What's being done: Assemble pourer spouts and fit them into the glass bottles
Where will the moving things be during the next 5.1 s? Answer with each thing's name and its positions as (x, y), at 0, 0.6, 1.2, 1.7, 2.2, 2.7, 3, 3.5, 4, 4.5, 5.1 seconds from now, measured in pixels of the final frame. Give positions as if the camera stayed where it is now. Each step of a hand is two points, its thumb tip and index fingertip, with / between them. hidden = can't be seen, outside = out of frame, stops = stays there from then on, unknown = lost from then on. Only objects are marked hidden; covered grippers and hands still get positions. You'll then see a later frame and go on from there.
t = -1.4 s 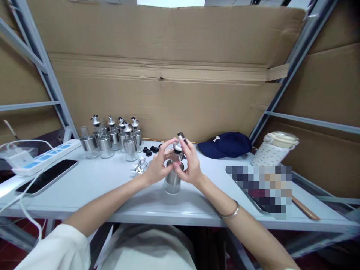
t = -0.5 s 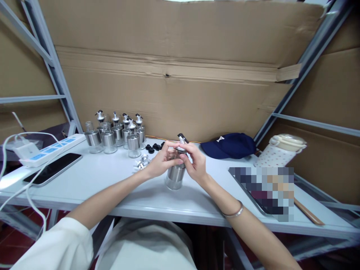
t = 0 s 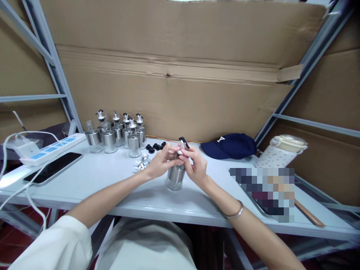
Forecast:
glass bottle with steel sleeve and pourer: (176, 173) (175, 168) (121, 136) (122, 143) stops
silver pourer spout: hidden hidden hidden hidden hidden hidden hidden (166, 153) (173, 166) (174, 168) (176, 169)
left hand: (182, 162)/(178, 152) (181, 157)/(176, 146) (122, 121)/(114, 115) (122, 130)/(119, 124) (128, 134)/(126, 129) (155, 155)/(158, 156) (156, 156)/(157, 156) (162, 155)/(163, 155) (169, 168)/(171, 168) (174, 182)/(180, 170) (175, 182)/(180, 175)
right hand: (182, 156)/(179, 153) (186, 157)/(187, 146) (187, 154)/(187, 143) (187, 153)/(186, 142) (185, 152)/(183, 143) (172, 172)/(174, 174) (172, 172)/(173, 173) (175, 155)/(175, 160) (172, 158)/(178, 166) (172, 160)/(175, 167) (196, 157)/(191, 159)

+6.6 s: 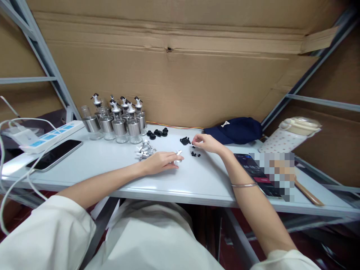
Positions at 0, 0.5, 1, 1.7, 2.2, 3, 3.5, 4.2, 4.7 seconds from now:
small black spout cap: hidden hidden hidden hidden hidden (200, 155) (199, 154) (197, 152) (184, 148)
right hand: (195, 144)/(194, 145) (203, 145)/(200, 146) (196, 144)/(196, 146) (200, 144)/(198, 146) (197, 147)/(196, 149) (202, 155)/(203, 156) (202, 154)/(203, 156) (199, 157)/(199, 156) (186, 149)/(184, 149)

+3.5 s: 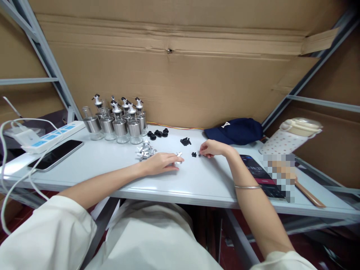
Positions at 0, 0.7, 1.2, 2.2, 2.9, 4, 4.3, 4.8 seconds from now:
small black spout cap: (200, 154) (197, 153) (185, 149) (183, 147) (181, 150) hidden hidden hidden
right hand: (202, 154)/(203, 156) (199, 157)/(200, 157) (186, 149)/(185, 149) (181, 147)/(188, 146) (181, 152)/(183, 150) (184, 151)/(175, 151) (185, 152)/(177, 153) (184, 153)/(178, 152)

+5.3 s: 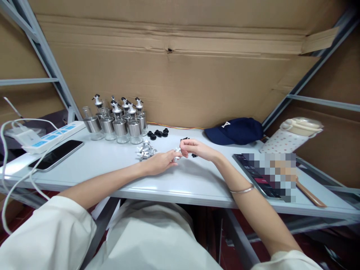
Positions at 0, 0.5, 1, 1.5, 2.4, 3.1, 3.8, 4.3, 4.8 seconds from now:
silver pourer spout: (178, 153) (179, 154) (184, 140) (186, 139) (180, 144) (179, 140) (177, 144) (177, 141) (179, 142)
black ribbed stopper: hidden hidden hidden (166, 132) (173, 143) (172, 141) (172, 144) stops
left hand: (175, 164)/(181, 159) (177, 165)/(181, 159) (159, 129)/(164, 128) (169, 136)/(169, 135) (171, 146)/(170, 140) (169, 139)/(169, 146) (169, 143)/(169, 147) (169, 144)/(170, 150) (173, 146)/(171, 149)
right hand: (180, 148)/(186, 153) (178, 150)/(183, 152) (184, 134)/(184, 139) (186, 132)/(190, 136) (182, 140)/(186, 141) (181, 142)/(182, 139) (177, 148)/(179, 145) (179, 141)/(178, 139) (180, 142)/(178, 141)

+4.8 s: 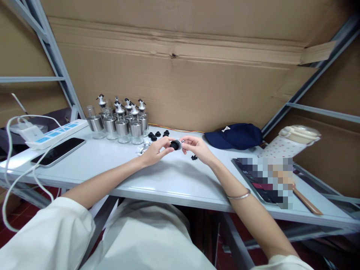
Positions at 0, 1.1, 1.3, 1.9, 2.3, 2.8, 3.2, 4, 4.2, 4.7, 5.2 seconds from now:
silver pourer spout: (179, 144) (173, 146) (173, 145) (169, 145) (171, 144) (172, 146) (172, 149) (172, 151) (172, 151) (175, 152) (176, 151)
left hand: (173, 148)/(171, 150) (175, 150)/(177, 141) (175, 151)/(177, 143) (175, 150)/(172, 143) (173, 150)/(174, 141) (169, 150)/(175, 142) (171, 151)/(177, 144) (170, 154)/(174, 151) (170, 154)/(174, 153) (174, 153)/(176, 152) (174, 154)/(176, 150)

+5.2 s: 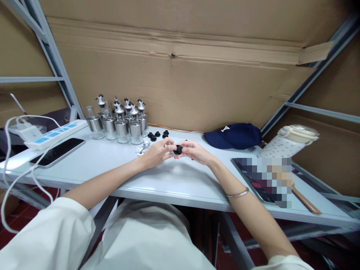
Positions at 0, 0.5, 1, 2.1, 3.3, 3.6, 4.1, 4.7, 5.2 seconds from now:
black ribbed stopper: (178, 150) (178, 145) (173, 145) (173, 152) (173, 154) (175, 148) (175, 149) (176, 157) (178, 160)
left hand: (174, 154)/(176, 150) (176, 152)/(174, 144) (176, 150)/(175, 142) (172, 156)/(179, 145) (170, 158)/(174, 150) (172, 152)/(170, 143) (176, 153)/(176, 145) (174, 159)/(179, 154) (176, 162)/(182, 158)
right hand: (181, 151)/(176, 149) (181, 147)/(179, 143) (177, 148)/(175, 146) (174, 156)/(172, 149) (176, 159)/(176, 153) (175, 155)/(179, 147) (176, 154)/(180, 147) (196, 147)/(189, 145) (199, 150)/(197, 149)

